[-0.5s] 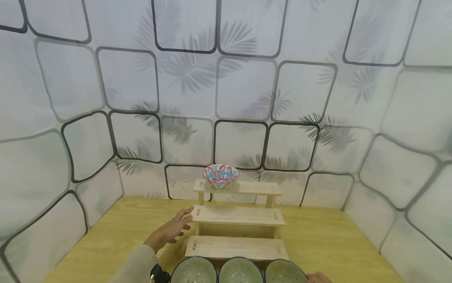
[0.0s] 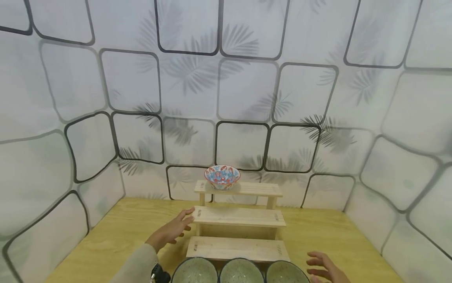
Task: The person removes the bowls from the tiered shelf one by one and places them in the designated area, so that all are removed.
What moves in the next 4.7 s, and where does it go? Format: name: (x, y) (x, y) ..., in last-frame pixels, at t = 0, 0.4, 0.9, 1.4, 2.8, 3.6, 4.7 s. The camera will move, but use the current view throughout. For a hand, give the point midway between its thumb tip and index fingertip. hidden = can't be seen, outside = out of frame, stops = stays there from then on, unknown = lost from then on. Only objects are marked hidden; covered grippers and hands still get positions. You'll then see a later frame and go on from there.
red and blue patterned bowl: (222, 176) (222, 176) (222, 176) (222, 176) (222, 176) (232, 182) (279, 216)

